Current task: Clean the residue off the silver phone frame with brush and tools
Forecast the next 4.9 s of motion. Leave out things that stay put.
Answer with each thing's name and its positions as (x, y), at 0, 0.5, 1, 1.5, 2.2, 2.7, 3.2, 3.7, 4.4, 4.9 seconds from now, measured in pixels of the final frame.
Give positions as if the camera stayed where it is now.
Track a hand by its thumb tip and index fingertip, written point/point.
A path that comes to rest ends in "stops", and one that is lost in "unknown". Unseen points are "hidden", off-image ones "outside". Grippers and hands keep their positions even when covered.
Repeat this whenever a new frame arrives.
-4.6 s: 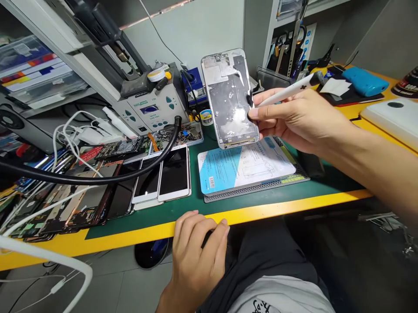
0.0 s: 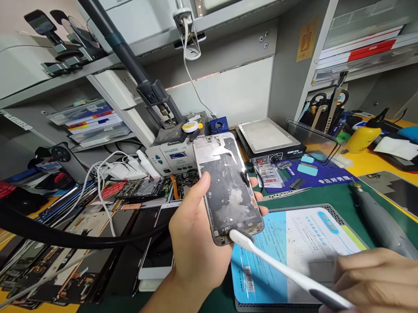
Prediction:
white and grey toothbrush: hidden hidden hidden (302, 208) hidden hidden (303, 196) stops

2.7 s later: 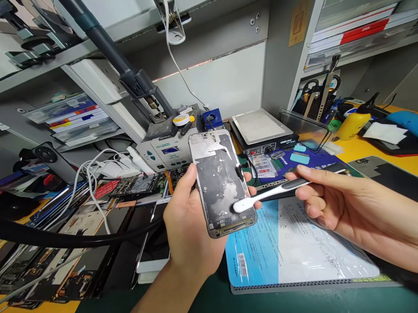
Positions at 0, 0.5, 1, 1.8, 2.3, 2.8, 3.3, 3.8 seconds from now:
left hand: (196, 164)/(235, 160) (194, 164)/(234, 162) (194, 163)/(232, 159) (194, 164)/(232, 161) (195, 163)/(233, 161) (196, 164)/(230, 160) (196, 166)/(226, 161) (198, 167)/(230, 162)

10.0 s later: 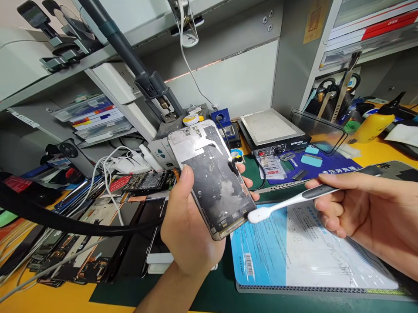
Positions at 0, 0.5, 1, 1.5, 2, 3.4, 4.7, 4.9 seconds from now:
white and grey toothbrush: (313, 194) (313, 194) (312, 194) (311, 193) (313, 193) (323, 201) (372, 207) (385, 208)
left hand: (188, 161)/(230, 156) (189, 163)/(228, 157) (190, 162)/(228, 155) (190, 161)/(231, 156) (193, 161)/(234, 158) (191, 163)/(232, 158) (197, 159)/(229, 159) (199, 151)/(236, 151)
right hand: (318, 183)/(313, 186) (317, 184)/(310, 186) (317, 181)/(312, 187) (314, 158)/(316, 174) (315, 182)/(312, 186) (338, 185)/(315, 195) unknown

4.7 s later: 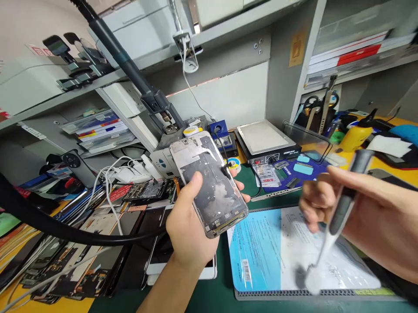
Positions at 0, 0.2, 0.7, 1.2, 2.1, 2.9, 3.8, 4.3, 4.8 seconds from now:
silver phone frame: (209, 183) (211, 181) (229, 176) (233, 184) stops
white and grey toothbrush: (346, 211) (355, 212) (287, 185) (280, 198) (276, 202) stops
left hand: (198, 171)/(226, 170) (200, 163)/(232, 163) (213, 150)/(257, 150) (221, 162)/(251, 163) (224, 165)/(257, 164) (224, 166)/(253, 166) (223, 167)/(248, 168) (224, 167)/(248, 164) (218, 166)/(248, 164)

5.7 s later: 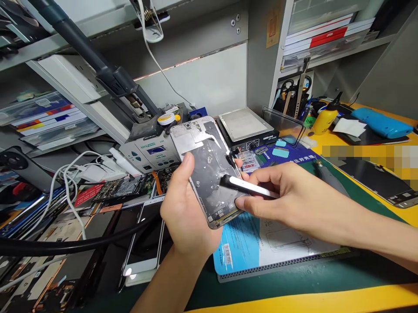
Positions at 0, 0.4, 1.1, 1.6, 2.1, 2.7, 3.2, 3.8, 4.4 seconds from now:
silver phone frame: (210, 171) (209, 168) (203, 168) (196, 166) (195, 161) (197, 164) (202, 170) (207, 172) (215, 138)
white and grey toothbrush: (251, 187) (254, 188) (252, 192) (256, 192) (258, 193) (256, 194) (251, 194) (251, 191) (263, 152)
left hand: (189, 150)/(227, 147) (187, 153)/(229, 149) (186, 155)/(232, 152) (191, 157)/(238, 156) (210, 169)/(233, 155) (182, 156)/(234, 158) (184, 155)/(226, 152) (186, 153)/(226, 149) (224, 167)/(232, 152)
right hand: (239, 206)/(243, 210) (242, 202)/(246, 208) (238, 203)/(249, 208) (235, 207)/(241, 204) (239, 208)/(244, 204) (240, 206)/(250, 210) (235, 204)/(250, 207) (237, 204)/(255, 208) (248, 171)/(266, 186)

